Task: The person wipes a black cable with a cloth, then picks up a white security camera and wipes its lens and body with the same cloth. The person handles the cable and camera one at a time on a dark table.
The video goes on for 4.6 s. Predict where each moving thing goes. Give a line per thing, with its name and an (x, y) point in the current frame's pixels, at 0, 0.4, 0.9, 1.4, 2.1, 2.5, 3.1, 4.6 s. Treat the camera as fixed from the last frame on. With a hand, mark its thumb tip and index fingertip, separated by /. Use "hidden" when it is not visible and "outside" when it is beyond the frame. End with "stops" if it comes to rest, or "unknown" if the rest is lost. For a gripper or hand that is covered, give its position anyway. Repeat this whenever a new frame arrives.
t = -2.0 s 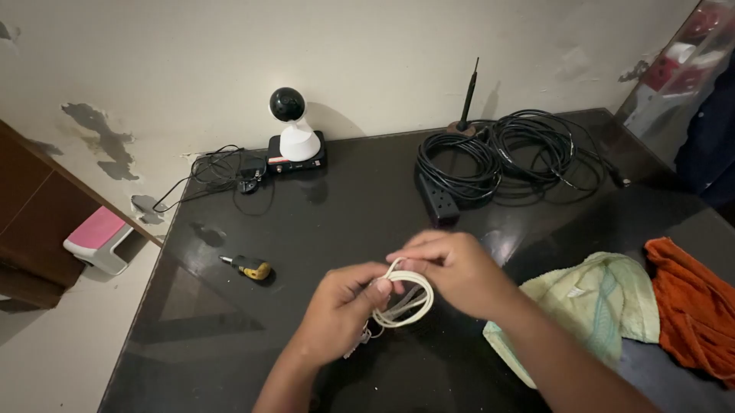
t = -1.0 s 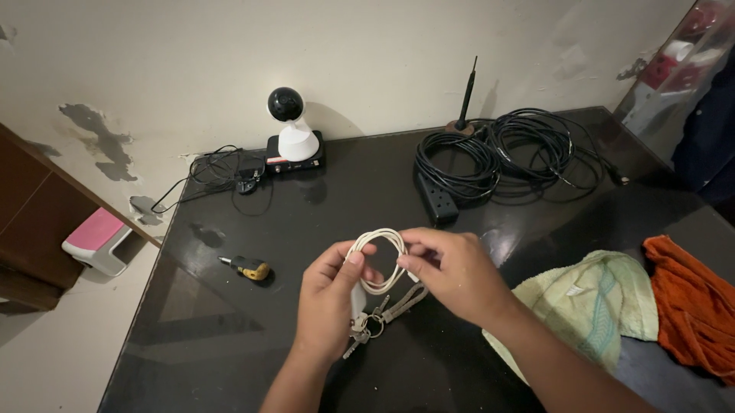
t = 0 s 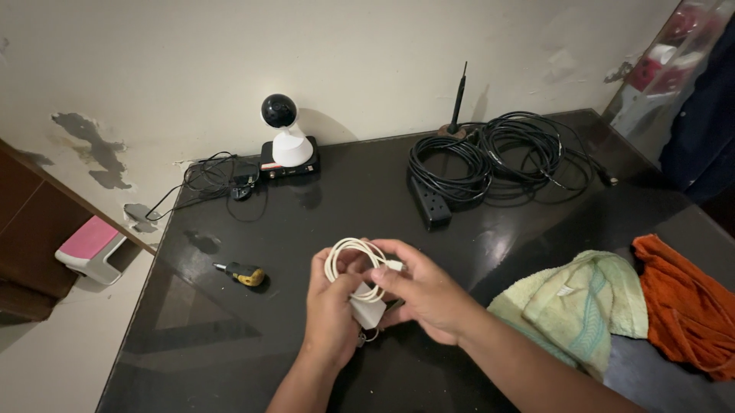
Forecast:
white charger with coiled cable: (359, 281) (376, 268) (423, 190) (420, 122) (377, 149) (371, 156) (380, 158) (380, 158)
black power adapter with thin cable: (227, 179) (227, 179) (227, 179) (227, 179) (227, 179) (227, 179) (227, 179) (287, 156)
left hand: (355, 276)/(349, 249) (357, 256)/(351, 234) (369, 264)/(352, 243) (346, 244)/(339, 243) (346, 247)/(340, 244) (346, 245)/(341, 244) (342, 248)/(335, 249) (331, 249)/(320, 239)
right hand: (376, 269)/(365, 250) (386, 260)/(378, 244) (430, 184)/(427, 173) (427, 118)/(430, 109) (382, 138)/(388, 124) (383, 141)/(390, 133) (259, 193)/(237, 163) (278, 174)/(278, 142)

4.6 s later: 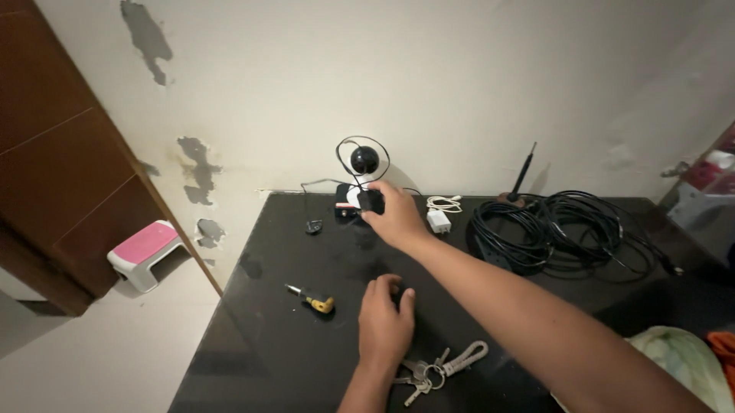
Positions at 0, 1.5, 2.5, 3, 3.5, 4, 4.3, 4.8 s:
black power adapter with thin cable: (370, 197) (285, 260) (297, 241) (541, 381) outside outside outside outside
left hand: (408, 292)/(397, 281) (396, 291)/(389, 278) (305, 238)/(297, 235) (579, 383)/(550, 355) outside outside outside outside
right hand: (365, 213)/(372, 186) (395, 160)/(400, 158) (607, 397)/(592, 379) (672, 409)/(659, 387) outside/(659, 411) outside outside outside

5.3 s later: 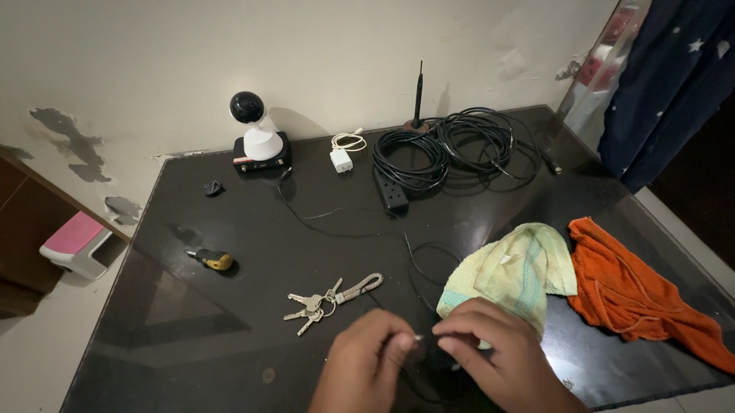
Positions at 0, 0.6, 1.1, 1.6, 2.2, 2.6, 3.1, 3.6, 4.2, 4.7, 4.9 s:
black power adapter with thin cable: (427, 348) (430, 347) (437, 347) (436, 346) (430, 343) (438, 354) (434, 351) (436, 354) (439, 346) (411, 347) (414, 330)
left hand: (412, 337)/(408, 339) (414, 337)/(407, 328) (424, 339)/(418, 332) (423, 339)/(418, 330) (426, 343)/(418, 344) (425, 347)/(426, 351) (421, 339)/(412, 324) (434, 336)/(424, 328) (458, 384)/(426, 315) (406, 347)/(407, 319) (397, 315)/(410, 295)
right hand: (445, 342)/(443, 331) (451, 345)/(444, 332) (448, 335)/(444, 341) (445, 338)/(445, 348) (442, 336)/(442, 329) (445, 347)/(452, 336) (448, 335)/(452, 325) (446, 337)/(448, 325) (447, 296)/(441, 304) (503, 309)/(519, 274) (576, 260)/(561, 263)

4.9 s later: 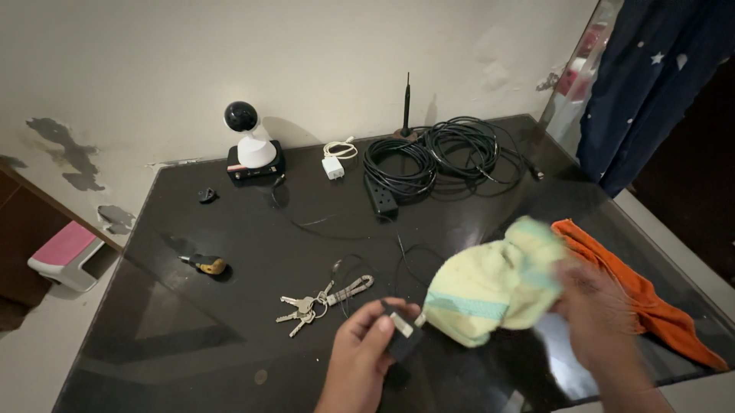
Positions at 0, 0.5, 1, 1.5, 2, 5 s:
black power adapter with thin cable: (402, 333) (422, 267) (405, 265) (404, 271) (394, 270) (376, 266)
pale yellow-green striped cloth: (496, 281) (543, 309) (454, 311) (451, 300) (430, 288) hidden
left hand: (386, 318)/(399, 299) (392, 243)/(420, 248) (390, 261)/(410, 248) (420, 270)/(415, 242) (427, 286)/(389, 228) (371, 242)/(378, 247)
right hand: (555, 264)/(542, 267) (586, 339)/(553, 307) (470, 339)/(470, 316) (424, 290)/(417, 272) (432, 330)/(421, 306) unknown

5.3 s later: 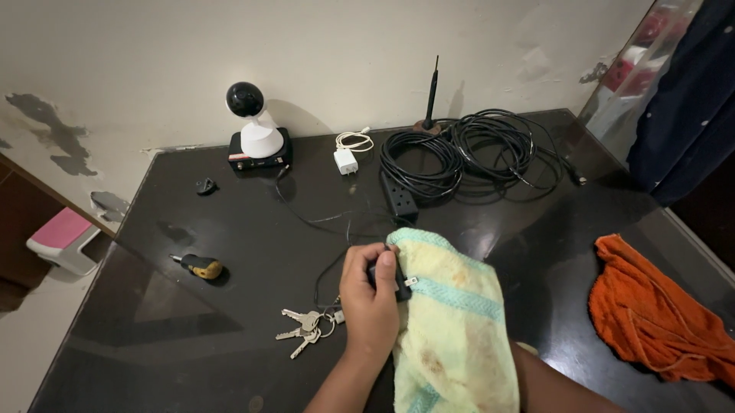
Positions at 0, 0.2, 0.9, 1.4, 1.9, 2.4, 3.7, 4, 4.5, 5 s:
black power adapter with thin cable: (395, 281) (395, 267) (428, 312) (434, 287) (437, 271) (427, 269) (438, 285) (375, 265) (390, 266) (406, 253)
pale yellow-green striped cloth: hidden hidden (476, 331) (479, 327) (483, 322) (471, 323) (483, 313) stops
left hand: (387, 253)/(392, 255) (393, 260)/(393, 255) (413, 281)/(427, 252) (423, 280)/(423, 243) (420, 270)/(416, 250) (425, 283)/(424, 250) (431, 289)/(440, 281) (438, 302)/(442, 307) (424, 280)/(422, 296) (404, 271)/(413, 294)

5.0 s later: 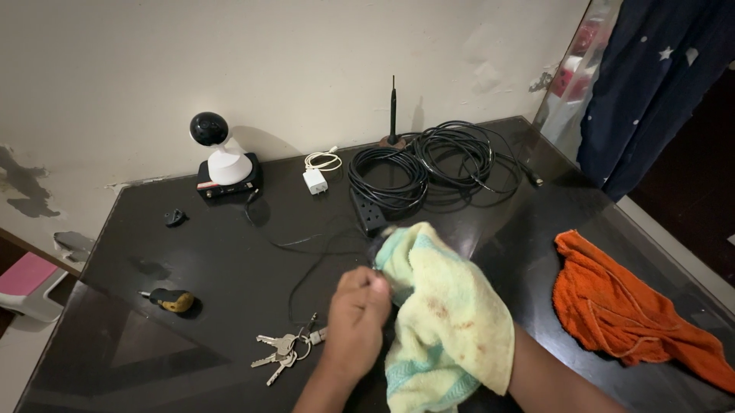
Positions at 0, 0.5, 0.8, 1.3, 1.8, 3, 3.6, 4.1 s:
black power adapter with thin cable: (374, 262) (400, 282) (391, 271) (381, 272) (379, 260) (377, 267) (359, 289) (349, 276)
left hand: (374, 279)/(385, 301) (419, 310)/(408, 325) (396, 287)/(404, 299) (417, 310)/(412, 325) (403, 288)/(411, 296) (391, 282)/(387, 277) (352, 263)/(359, 273) (362, 264)/(371, 272)
right hand: (416, 268)/(406, 272) (445, 258)/(425, 251) (427, 263)/(410, 267) (405, 267)/(397, 252) (441, 281)/(426, 280) (455, 277)/(444, 279) (446, 304)/(437, 303) (446, 314)/(438, 309)

